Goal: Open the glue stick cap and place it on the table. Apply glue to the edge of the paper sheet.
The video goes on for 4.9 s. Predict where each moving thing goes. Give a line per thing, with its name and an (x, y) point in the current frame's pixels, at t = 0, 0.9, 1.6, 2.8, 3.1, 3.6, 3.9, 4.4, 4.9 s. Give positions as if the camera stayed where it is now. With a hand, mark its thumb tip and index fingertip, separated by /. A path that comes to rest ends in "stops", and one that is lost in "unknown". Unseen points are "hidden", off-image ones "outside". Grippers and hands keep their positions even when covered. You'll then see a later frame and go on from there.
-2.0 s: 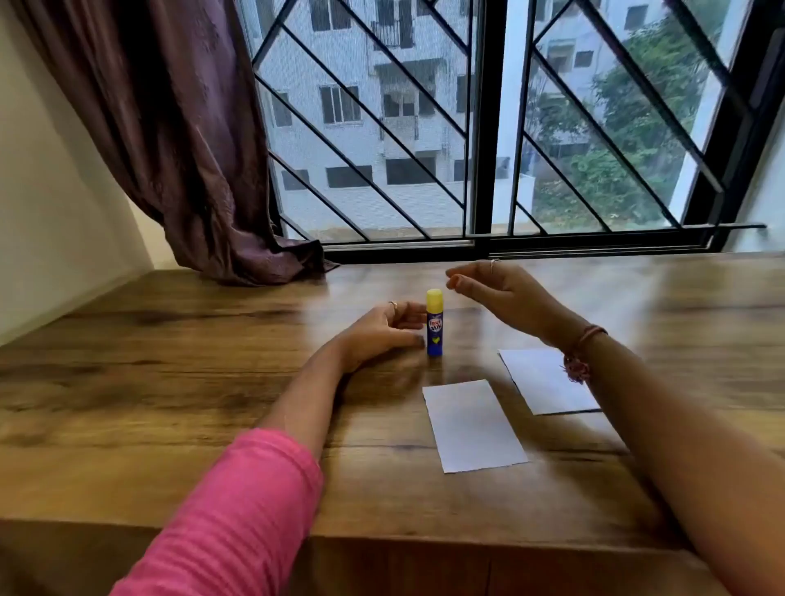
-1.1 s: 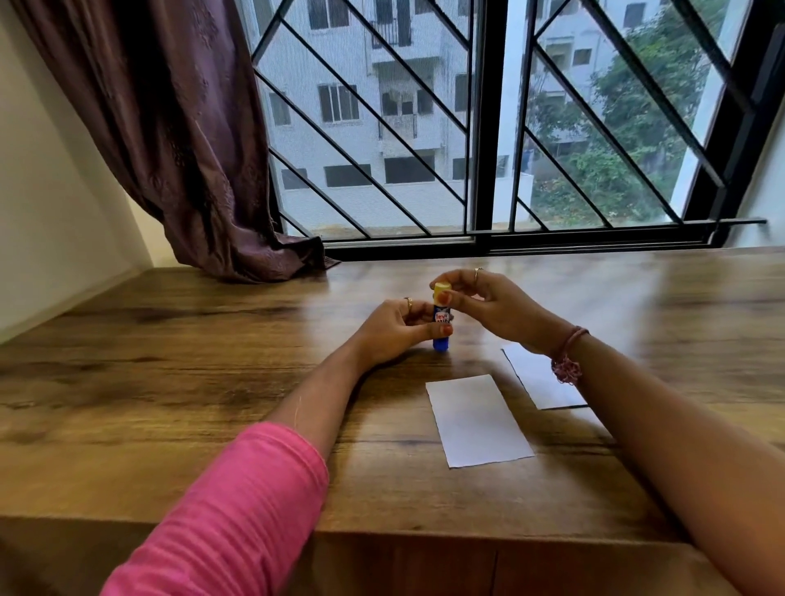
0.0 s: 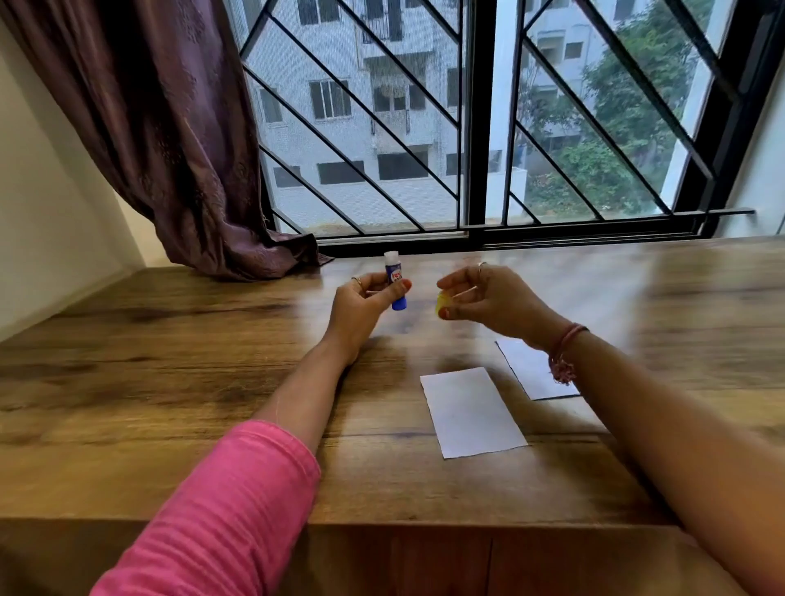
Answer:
blue glue stick: (395, 281) (410, 269) (422, 275) (413, 270) (420, 273) stops
yellow glue cap: (444, 302) (432, 335) stops
left hand: (406, 285)/(399, 280) (415, 271)/(410, 267) (429, 278)/(423, 274) (426, 270)/(421, 270) (428, 273)/(422, 271) stops
right hand: (441, 317)/(440, 288) (420, 305)/(421, 287) (442, 278)/(428, 307) (437, 289)/(422, 294) (442, 282)/(424, 307) (444, 283)/(425, 303) (440, 285)/(421, 295) (446, 281)/(421, 307) (443, 291)/(422, 302)

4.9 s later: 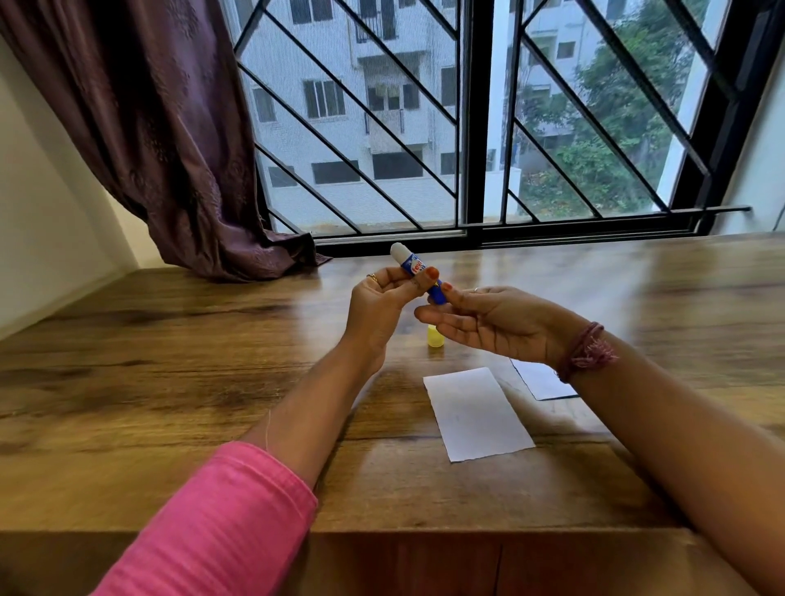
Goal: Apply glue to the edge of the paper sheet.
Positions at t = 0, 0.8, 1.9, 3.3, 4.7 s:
blue glue stick: (420, 273) (436, 279) (528, 327) (488, 381) (490, 376)
white paper sheet: (477, 414) (477, 414) (497, 414) (516, 439) (516, 439)
left hand: (429, 275)/(424, 272) (442, 284)/(434, 275) (481, 403)/(468, 382) (447, 391)/(436, 383) (446, 390)/(437, 382)
right hand: (445, 290)/(424, 301) (451, 279)/(427, 289) (514, 329)/(499, 328) (467, 394)/(473, 406) (468, 386)/(473, 397)

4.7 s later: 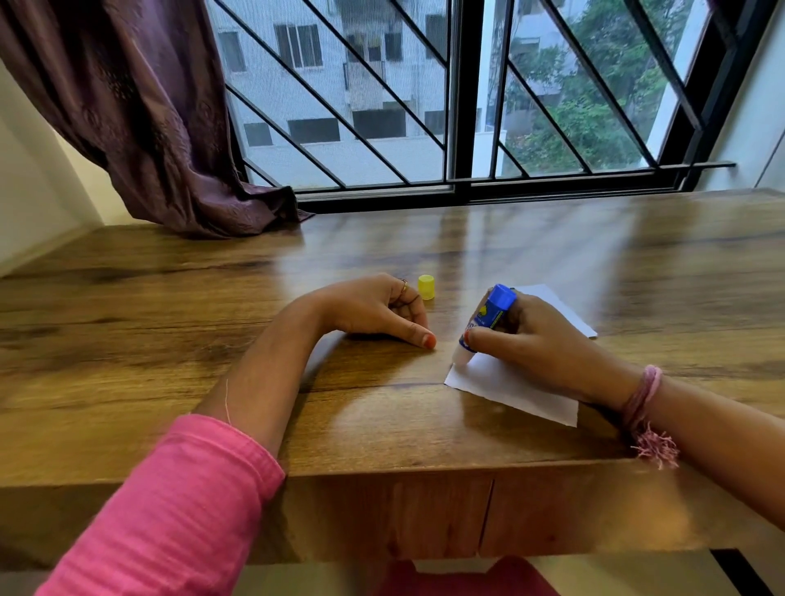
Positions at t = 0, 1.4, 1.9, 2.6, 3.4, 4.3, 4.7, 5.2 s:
blue glue stick: (483, 323) (500, 293) (496, 295) (485, 312) (495, 299) (493, 300) (494, 300) (519, 288)
left hand: (439, 339)/(429, 333) (438, 339)/(426, 333) (483, 409)/(483, 373) (518, 430)/(498, 363) (517, 432)/(495, 358) stops
right hand: (461, 334)/(467, 345) (480, 298)/(471, 302) (477, 297)/(470, 307) (470, 318)/(479, 314) (480, 303)/(497, 302) (478, 305)/(490, 302) (479, 307)/(491, 305) (506, 288)/(498, 295)

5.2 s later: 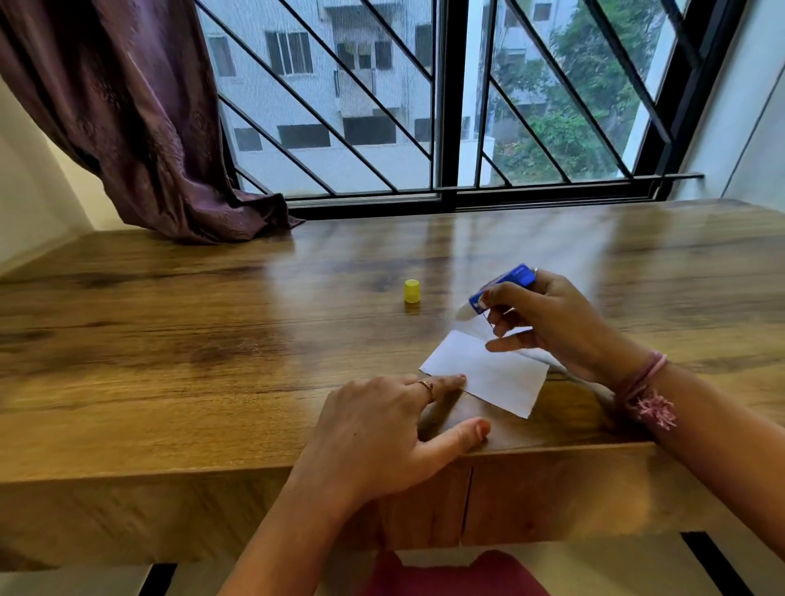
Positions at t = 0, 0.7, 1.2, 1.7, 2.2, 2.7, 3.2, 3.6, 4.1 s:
blue glue stick: (497, 291) (503, 320) (516, 315) (508, 323) (510, 326) (513, 333) (514, 338) (513, 340) (514, 358)
white paper sheet: (486, 372) (469, 381) (445, 384) stops
left hand: (491, 424)/(478, 353) (456, 385)/(437, 362) (425, 384)/(417, 363) stops
right hand: (485, 292)/(478, 298) (499, 313)/(485, 323) (504, 320)/(500, 317) (495, 320)/(497, 323) (498, 323)/(498, 326) (502, 333)/(503, 335) (502, 339)/(500, 341) (498, 342)/(500, 344) (504, 358)/(500, 359)

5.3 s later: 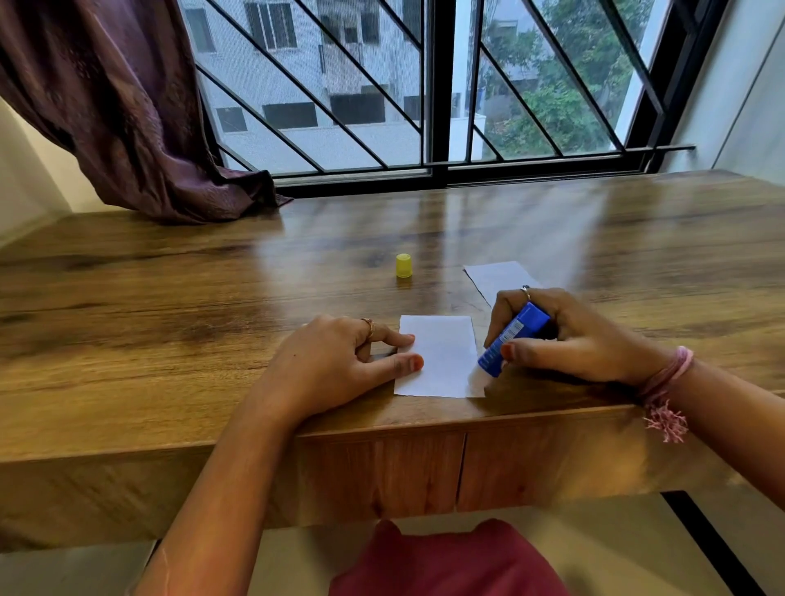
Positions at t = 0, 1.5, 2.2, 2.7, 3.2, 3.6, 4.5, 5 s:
blue glue stick: (510, 342) (516, 287) (523, 305) (521, 310) (519, 311) (510, 322) (495, 335) (491, 344)
white paper sheet: (438, 356) (437, 351) (435, 340) stops
left hand: (420, 355)/(413, 336) (404, 331)/(409, 326) (407, 354)/(438, 337) (403, 347)/(434, 338) stops
right hand: (497, 350)/(495, 346) (510, 283)/(501, 287) (512, 306)/(511, 310) (504, 314)/(507, 317) (502, 314)/(506, 318) (497, 328)/(496, 330) (484, 345)/(478, 343) (480, 354)/(472, 349)

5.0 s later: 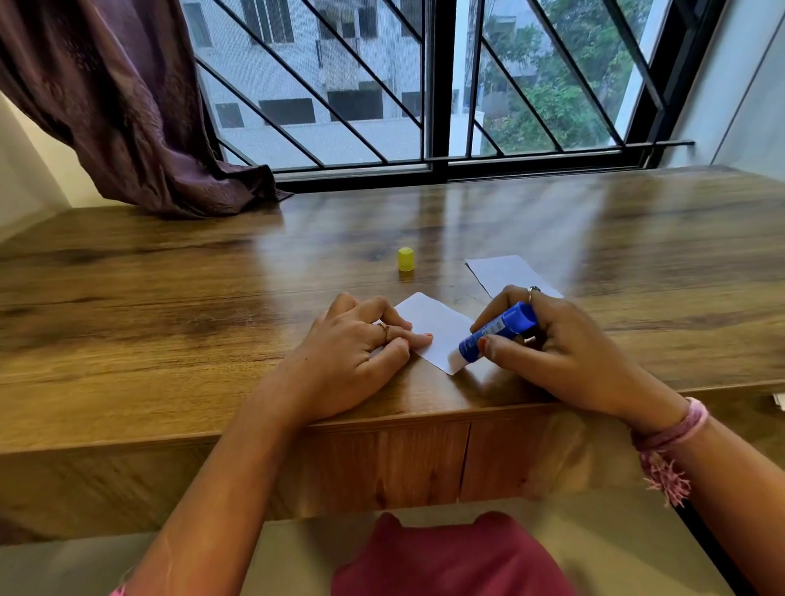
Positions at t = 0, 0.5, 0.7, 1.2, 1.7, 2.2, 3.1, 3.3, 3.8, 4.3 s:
blue glue stick: (494, 334) (495, 333) (496, 330) (542, 278) (543, 278) (537, 281) (506, 288) (509, 285) (506, 291) (498, 301)
left hand: (408, 335)/(437, 329) (407, 336)/(436, 330) (408, 334)/(437, 330) (428, 312)/(439, 307) (407, 318)/(440, 329) (408, 323)/(434, 311) (405, 317)/(434, 316) stops
right hand: (484, 344)/(476, 339) (483, 340)/(475, 336) (484, 337)/(479, 333) (536, 275)/(530, 277) (537, 275)/(531, 275) (528, 281)/(523, 277) (492, 287)/(499, 286) (498, 284)/(500, 283) (494, 291)/(501, 291) (485, 301)/(487, 301)

